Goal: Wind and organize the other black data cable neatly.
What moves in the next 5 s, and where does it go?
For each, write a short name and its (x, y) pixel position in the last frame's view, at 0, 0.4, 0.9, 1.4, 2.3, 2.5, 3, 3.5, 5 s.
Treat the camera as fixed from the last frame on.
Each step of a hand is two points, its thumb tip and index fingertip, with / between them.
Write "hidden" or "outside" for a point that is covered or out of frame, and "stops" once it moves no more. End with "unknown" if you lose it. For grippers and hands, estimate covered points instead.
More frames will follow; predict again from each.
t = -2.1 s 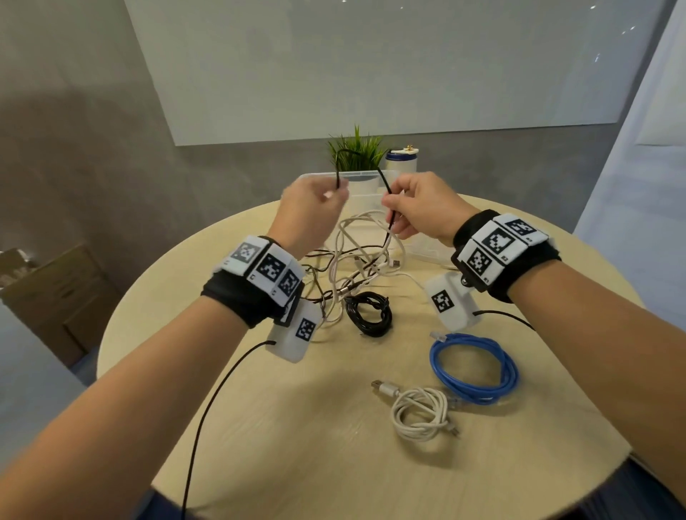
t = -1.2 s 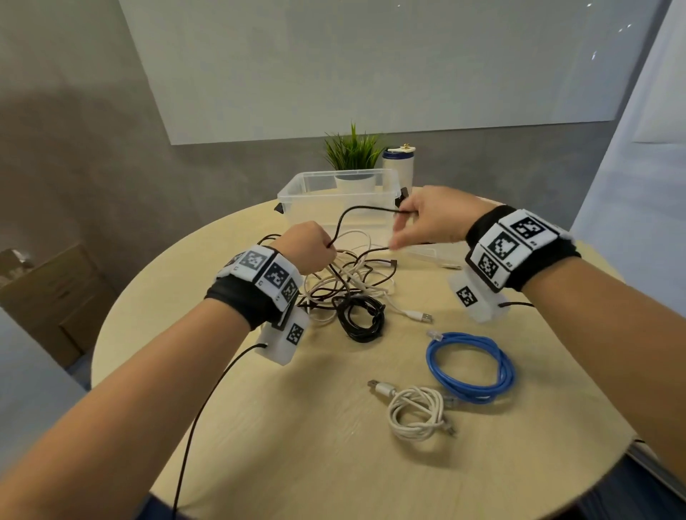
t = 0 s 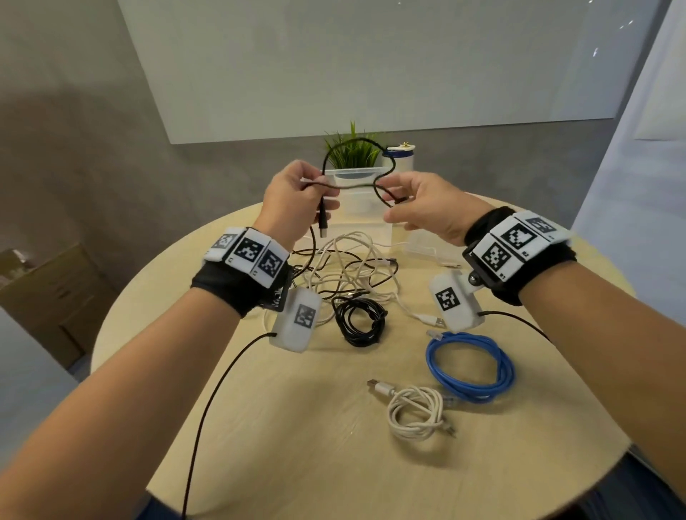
black data cable: (356, 182) (356, 198) (355, 215) (370, 215) (390, 228) (377, 218) (378, 197) (392, 214) (367, 213)
left hand: (321, 180)/(324, 180) (321, 190)/(330, 207) (341, 199)/(345, 211) (345, 187)/(354, 166) (382, 238)/(381, 247) (355, 190)/(353, 206) (355, 226)/(363, 224) (375, 238)/(383, 254) (347, 207)/(344, 230)
right hand: (383, 216)/(373, 186) (398, 196)/(384, 203) (359, 201)/(357, 210) (364, 192)/(355, 187) (391, 161)/(374, 174) (373, 193)/(361, 211) (378, 150)/(374, 174) (386, 172)/(377, 190) (361, 196)/(356, 214)

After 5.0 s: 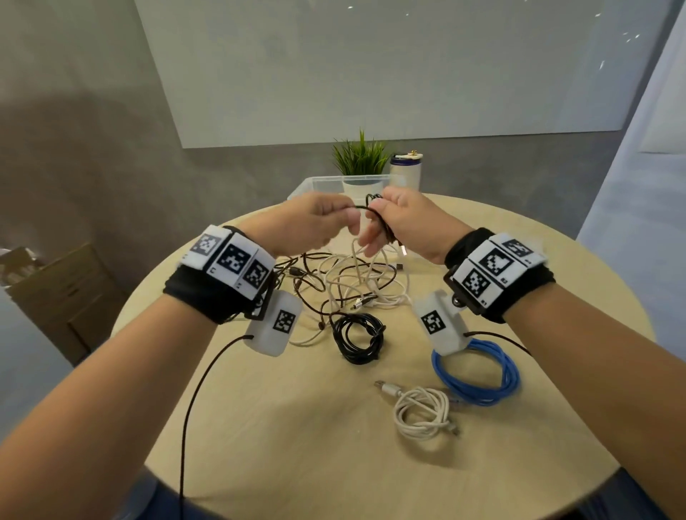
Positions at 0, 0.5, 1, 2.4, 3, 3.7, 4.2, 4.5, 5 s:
black data cable: (377, 218) (375, 192) (376, 201) (391, 180) (397, 177) (380, 200) (387, 193) (384, 196) (406, 181)
left hand: (358, 212)/(355, 234) (346, 225)/(358, 223) (350, 250)/(357, 257) (362, 241)/(357, 251) (370, 261)/(369, 264) (356, 215)/(358, 220) (297, 168)/(301, 171) (314, 172)/(315, 177) (376, 261)/(379, 263)
right hand: (372, 201)/(366, 219) (392, 156)/(384, 176) (367, 202)/(366, 215) (405, 147)/(399, 163) (386, 183)/(384, 191) (387, 159)/(396, 188) (401, 155)/(404, 182) (396, 160)/(400, 186) (426, 144)/(408, 161)

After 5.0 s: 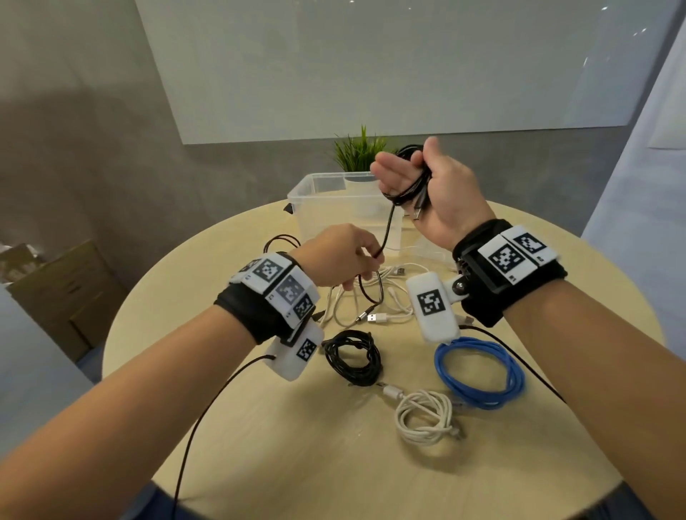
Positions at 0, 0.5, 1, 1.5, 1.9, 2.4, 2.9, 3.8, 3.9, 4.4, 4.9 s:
black data cable: (408, 178) (398, 200) (384, 220) (404, 185) (392, 185) (394, 201) (391, 218) (379, 217) (378, 217) (368, 233) (364, 244)
left hand: (377, 260)/(381, 263) (367, 238)/(362, 237) (358, 198)/(363, 198) (363, 258)/(364, 265) (365, 257)/(367, 264) (369, 267)/(356, 240) (368, 191)/(375, 179) (363, 213)/(370, 212) (367, 220)/(371, 218) (349, 220)/(350, 224) (364, 231)/(367, 237)
right hand: (430, 140)/(411, 158) (390, 194)/(389, 209) (374, 191)/(381, 221) (419, 142)/(414, 172) (383, 178)/(381, 200) (390, 191)/(391, 212) (384, 190)/(385, 203) (389, 184)/(383, 210) (388, 184)/(381, 208) (374, 195)/(373, 222) (366, 210)/(360, 230)

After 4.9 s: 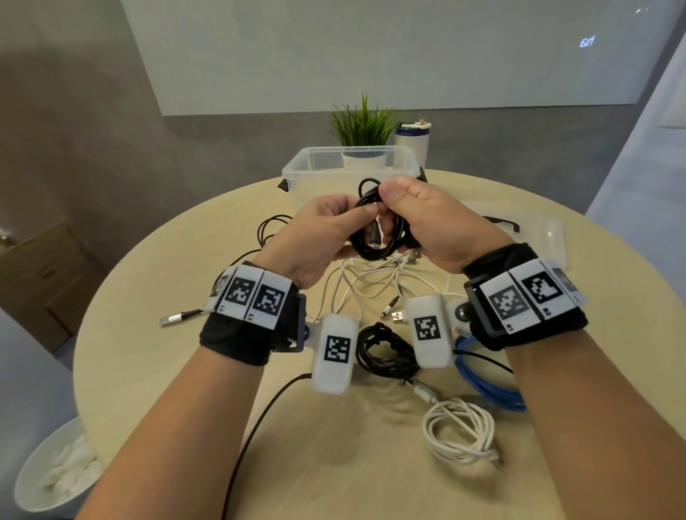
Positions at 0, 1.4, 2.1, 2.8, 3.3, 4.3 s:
black data cable: (376, 223) (386, 221) (393, 212) (394, 202) (387, 228) (391, 201)
left hand: (377, 208)/(379, 215) (389, 233)/(398, 225) (357, 200)/(364, 218) (346, 187)/(333, 200) (339, 183)/(338, 198) (366, 199)/(377, 201)
right hand: (379, 183)/(372, 207) (380, 185)/(372, 188) (400, 203)/(381, 182) (408, 194)/(387, 161) (396, 214)/(375, 208) (397, 187)/(385, 175)

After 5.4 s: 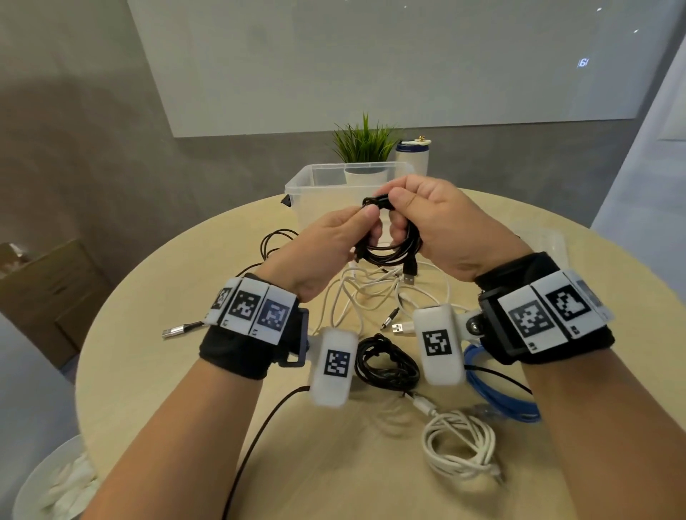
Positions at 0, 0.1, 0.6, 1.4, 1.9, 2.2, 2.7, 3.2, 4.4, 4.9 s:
black data cable: (388, 233) (388, 234) (406, 207) (389, 215) (383, 218) (381, 221) (381, 225) (381, 223) (369, 233) (376, 234)
left hand: (374, 206)/(384, 234) (375, 214)/(393, 231) (375, 205)/(392, 197) (392, 228)/(387, 185) (364, 216)/(381, 186) (365, 213)/(381, 187) (364, 188)/(379, 201) (374, 186)/(365, 203) (359, 192)/(372, 206) (363, 207)/(365, 206)
right hand: (391, 194)/(372, 204) (395, 201)/(375, 204) (425, 156)/(420, 178) (414, 179)/(396, 178) (405, 184)/(387, 190) (381, 205)/(373, 209) (365, 228)/(355, 214) (365, 210)/(362, 186) (372, 224)/(358, 216) (392, 184)/(381, 166)

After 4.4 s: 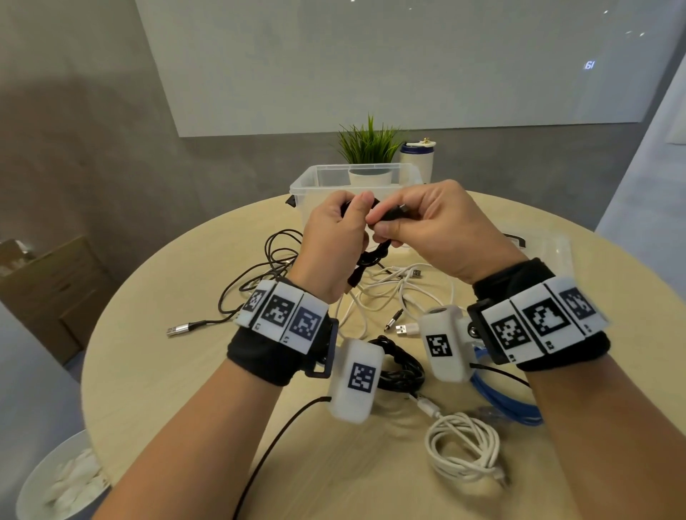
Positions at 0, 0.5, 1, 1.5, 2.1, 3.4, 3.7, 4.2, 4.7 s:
black data cable: (374, 234) (381, 235) (380, 241) (378, 242) (381, 240) (380, 238) (387, 241) (387, 252) (390, 253)
left hand: (365, 193)/(377, 208) (369, 208)/(370, 207) (365, 220)/(361, 222) (368, 221)/(371, 220) (374, 216)/(366, 205) (377, 220)/(377, 210) (381, 218)/(381, 218) (380, 228)/(372, 220) (379, 241)/(365, 212)
right hand: (377, 226)/(363, 217) (397, 186)/(387, 168) (392, 192)/(382, 176) (392, 201)/(385, 191) (397, 209)/(376, 208) (389, 208)/(382, 205) (393, 211)/(383, 213) (388, 226)/(381, 227) (387, 235)/(383, 232)

